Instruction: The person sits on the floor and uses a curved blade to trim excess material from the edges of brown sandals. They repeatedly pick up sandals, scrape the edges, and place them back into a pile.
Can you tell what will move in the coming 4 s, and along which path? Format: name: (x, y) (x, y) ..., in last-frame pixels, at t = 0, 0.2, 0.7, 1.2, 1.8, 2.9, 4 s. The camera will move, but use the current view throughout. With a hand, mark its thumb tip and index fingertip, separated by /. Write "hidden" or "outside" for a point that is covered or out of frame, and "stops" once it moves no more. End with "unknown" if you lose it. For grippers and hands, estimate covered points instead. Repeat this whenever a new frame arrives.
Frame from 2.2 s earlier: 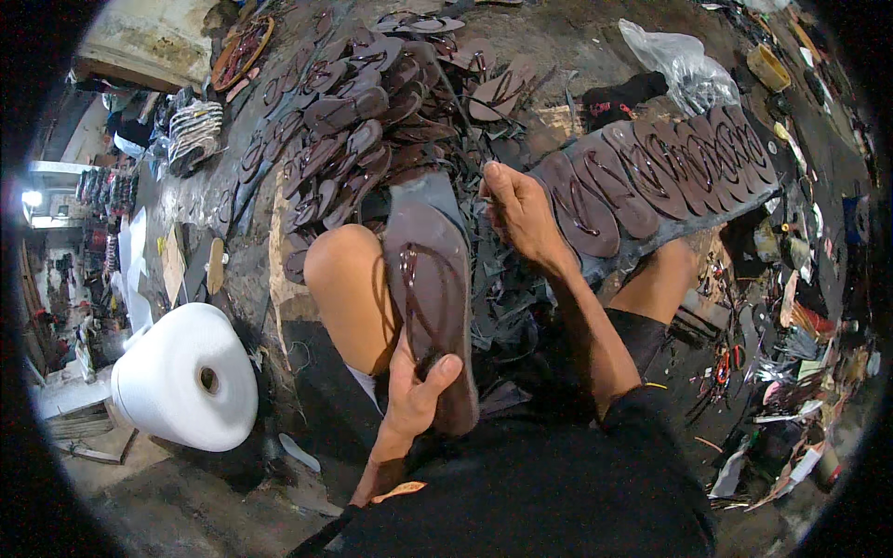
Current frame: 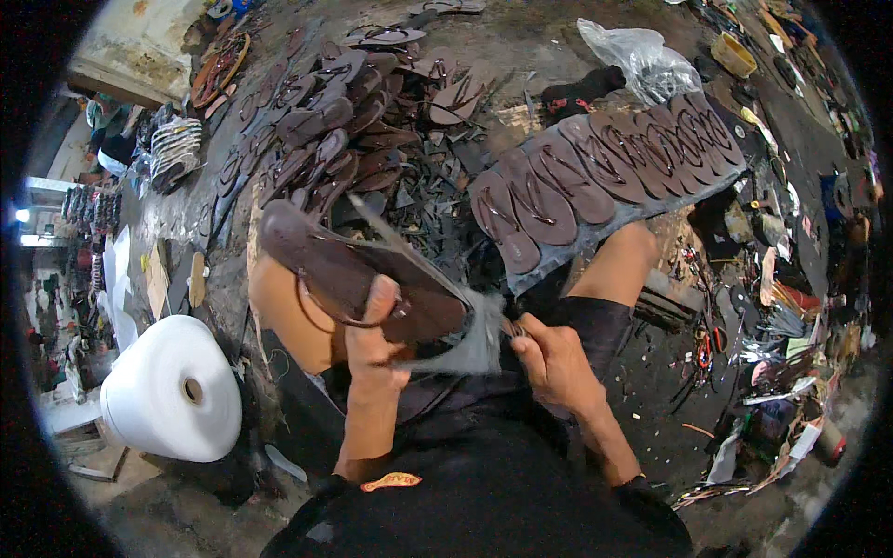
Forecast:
long curved knife: (435, 271) (460, 269) (655, 231) (501, 250) (463, 200) (473, 272) (548, 185)
brown flip-flop sandal: (363, 279) (390, 284) (298, 144) stops
brown flip-flop sandal: (504, 226) (504, 226) (499, 219) (438, 183) (447, 203) (386, 339) (308, 199)
brown flip-flop sandal: (539, 199) (539, 199) (534, 194) (494, 171) (500, 187) (500, 208) (500, 208)
grey sheet with a row of brown sandals: (611, 181) (611, 181) (620, 172) (586, 166) (583, 170) (601, 173) (601, 173)
left hand: (376, 282)/(390, 267) (416, 306)/(397, 269) (519, 225)/(504, 235) (453, 184)/(453, 192) (457, 203)/(460, 210) (344, 269)/(356, 251) (351, 211)/(342, 181)
right hand: (518, 344)/(530, 346) (477, 284)/(478, 292) (620, 296)/(612, 300) (515, 303)/(522, 317) (483, 251)/(486, 235) (490, 318)/(487, 305) (568, 214)/(550, 218)

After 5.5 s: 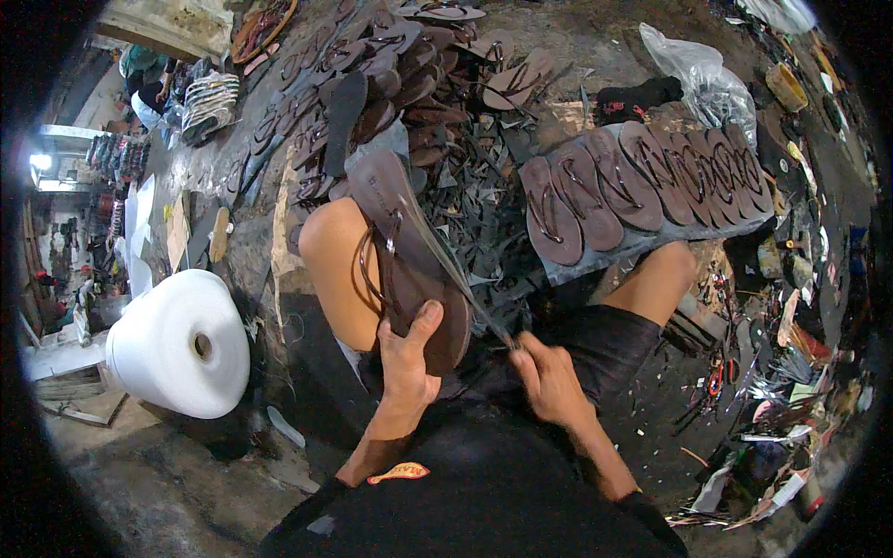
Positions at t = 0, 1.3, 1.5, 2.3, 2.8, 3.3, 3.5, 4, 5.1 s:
long curved knife: (467, 290) (442, 278) (411, 235) (486, 131) (481, 235) (521, 261) (736, 254) (565, 277) hidden
brown flip-flop sandal: (409, 262) (439, 354) (438, 350) (400, 167) (402, 230) (411, 251) (346, 108) (360, 112) (360, 112)
brown flip-flop sandal: (550, 212) (550, 212) (550, 212) (550, 212) (550, 212) (550, 212) (550, 212) (512, 165) (486, 222)
left hand: (432, 308)/(422, 286) (386, 267)/(406, 253) (390, 262)/(392, 251) (431, 181)/(433, 166) (436, 263)/(436, 240) (436, 272)/(433, 240) (468, 173)/(481, 170) (521, 191)/(509, 197) (473, 268)/(458, 273)
right hand: (510, 357)/(515, 353) (495, 343)/(515, 334) (485, 294)/(496, 280) (511, 259)/(512, 256) (540, 323)/(561, 318) (539, 283)/(524, 288) (700, 313)/(665, 312) (563, 319)/(561, 325) (479, 172)/(471, 178)

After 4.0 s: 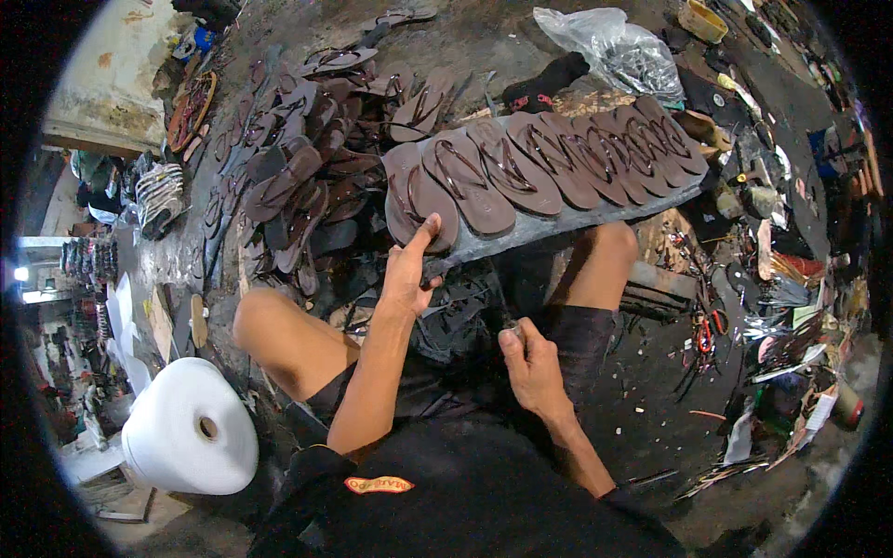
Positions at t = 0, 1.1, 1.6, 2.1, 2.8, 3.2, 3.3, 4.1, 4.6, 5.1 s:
long curved knife: (498, 290) hidden (325, 160) (413, 322) (443, 160) (422, 307) (428, 309) (287, 238) (337, 198) (433, 349)
brown flip-flop sandal: (417, 199) (396, 265) (357, 357) (361, 399) (190, 166) (272, 284) (280, 286) (334, 315) (358, 380) (382, 398)
left hand: (434, 220)/(431, 227) (398, 309)/(392, 314) (317, 299)/(326, 281) (330, 322)/(349, 312) (193, 266)/(217, 247) (288, 279)/(292, 256) (303, 288)/(305, 268) (397, 384)/(391, 339) (305, 317)/(316, 296) (343, 336)/(356, 320)
right hand: (505, 332)/(509, 336) (403, 209)/(401, 215) (350, 295)/(352, 261) (479, 376)/(494, 368) (458, 170)/(445, 198) (472, 382)/(475, 373) (475, 382)/(486, 373) (378, 284)/(396, 271) (376, 310)/(375, 301) (499, 402)/(505, 390)

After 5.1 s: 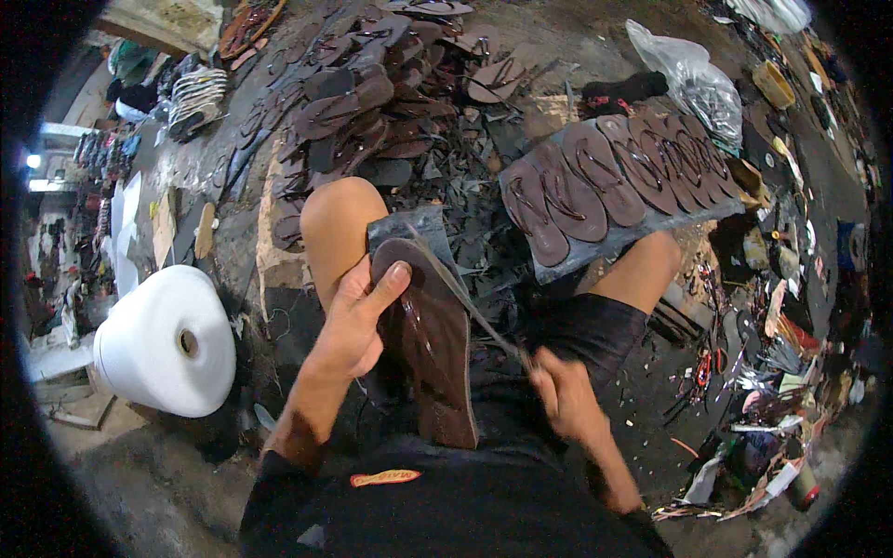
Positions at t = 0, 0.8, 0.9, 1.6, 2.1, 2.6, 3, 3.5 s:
long curved knife: (472, 307) (519, 92) (621, 94) (603, 100) (710, 168) (499, 263) (471, 245) (465, 232)
brown flip-flop sandal: (428, 342) (451, 304) (422, 305) (386, 257) (349, 218) (382, 196) (396, 238) (412, 258)
left hand: (400, 264)/(414, 253) (423, 244)/(435, 249) (433, 253)/(446, 228) (436, 328)/(411, 172) (349, 216)/(345, 189) (392, 211)/(394, 186) (418, 260)/(404, 224) (431, 295)/(417, 250)
right hand: (527, 375)/(533, 365) (528, 212)/(508, 233) (523, 215)/(510, 225) (517, 199)/(501, 177) (595, 186)/(596, 183) (535, 345)/(542, 341) (534, 328)/(546, 323) (468, 256)/(468, 258)

